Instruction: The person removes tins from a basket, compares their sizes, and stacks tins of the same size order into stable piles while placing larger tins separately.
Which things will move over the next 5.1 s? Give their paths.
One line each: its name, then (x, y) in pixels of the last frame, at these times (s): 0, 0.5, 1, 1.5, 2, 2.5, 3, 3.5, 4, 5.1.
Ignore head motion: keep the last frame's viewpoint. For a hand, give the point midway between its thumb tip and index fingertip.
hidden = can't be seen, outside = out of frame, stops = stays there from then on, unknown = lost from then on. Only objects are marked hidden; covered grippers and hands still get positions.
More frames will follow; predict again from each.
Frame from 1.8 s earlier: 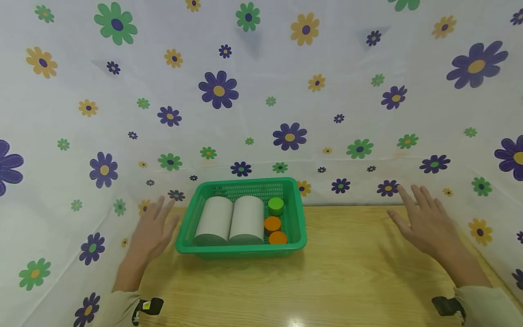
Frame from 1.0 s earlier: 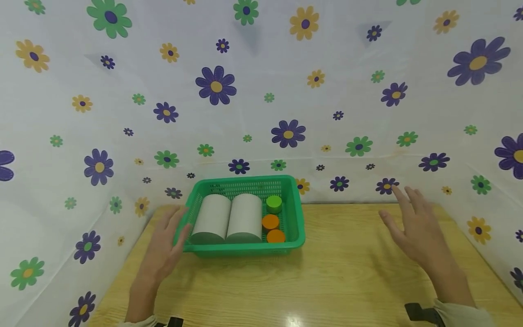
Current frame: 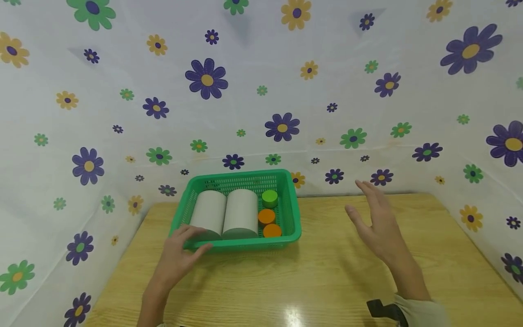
small orange tin: (272, 232) (272, 232) (272, 232) (272, 232) (272, 232) (272, 232) (272, 232) (268, 229) (267, 228) (270, 216)
right hand: (350, 193) (327, 197) (298, 204) (279, 213) (272, 218) (265, 221) (265, 226) (269, 229) (269, 230) (266, 219)

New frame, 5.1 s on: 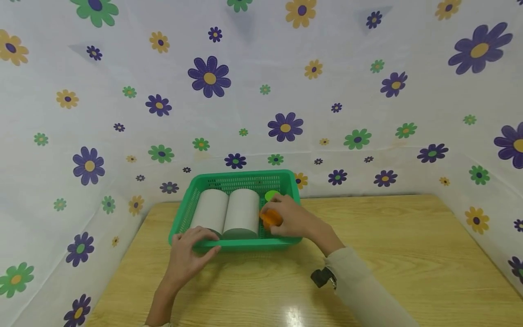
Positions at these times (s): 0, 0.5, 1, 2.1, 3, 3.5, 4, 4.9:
small orange tin: (273, 217) (282, 213) (290, 215) (327, 209) (343, 209) (345, 213) (345, 218) (345, 219)
right hand: (269, 220) (276, 215) (283, 215) (323, 208) (339, 206) (340, 211) (341, 215) (342, 210)

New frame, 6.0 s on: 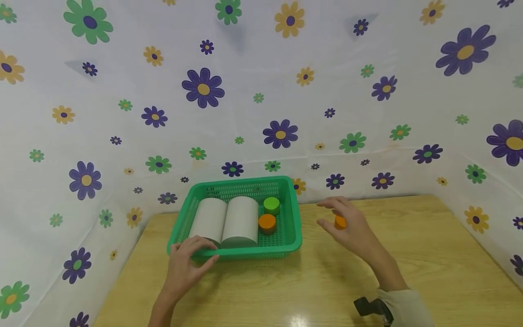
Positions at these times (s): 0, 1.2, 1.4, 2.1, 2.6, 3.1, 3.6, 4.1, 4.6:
small orange tin: (267, 223) (267, 223) (267, 223) (263, 222) (263, 222) (263, 219) (266, 218) (275, 216) (293, 215)
right hand: (317, 212) (268, 219) (266, 220) (262, 220) (262, 219) (261, 219) (263, 219) (271, 216) (287, 215)

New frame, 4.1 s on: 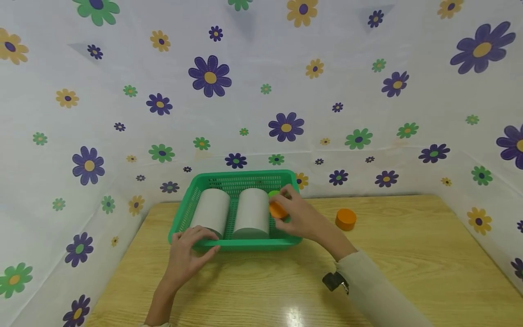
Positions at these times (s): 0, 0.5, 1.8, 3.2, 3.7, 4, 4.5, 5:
small orange tin: (279, 210) (297, 210) (334, 203) (348, 208) stops
right hand: (274, 210) (291, 210) (328, 201) (344, 204) (343, 206) (343, 207) (343, 207) (345, 202)

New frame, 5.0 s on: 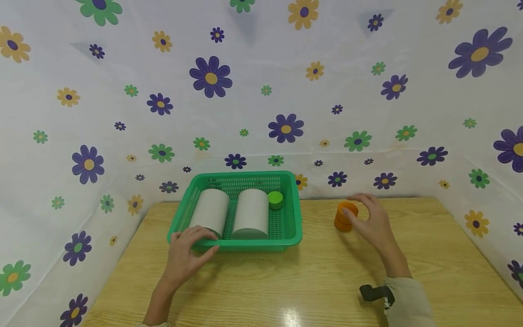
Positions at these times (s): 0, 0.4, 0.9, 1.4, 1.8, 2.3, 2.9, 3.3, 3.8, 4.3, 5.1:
right hand: (344, 204) (337, 202) (326, 205) (317, 207) (305, 204) (293, 199) (284, 196) (278, 195) (274, 196) (271, 199) (270, 202)

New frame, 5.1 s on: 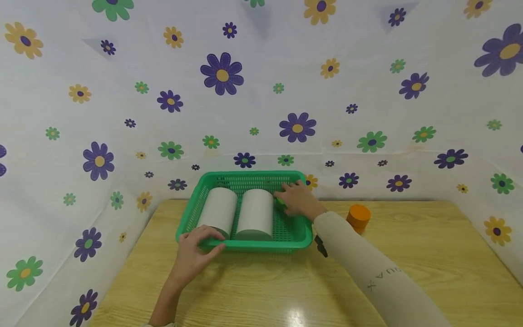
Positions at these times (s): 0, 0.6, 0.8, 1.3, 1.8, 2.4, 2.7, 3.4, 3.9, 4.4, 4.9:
small green tin: (280, 202) (280, 202) (280, 201) (280, 197) (285, 195) (292, 193) (298, 194) (313, 197) (319, 197) (334, 200) (354, 197)
right hand: (279, 202) (280, 203) (279, 202) (278, 199) (280, 196) (287, 194) (292, 194) (306, 198) (314, 199) (330, 201) (349, 199)

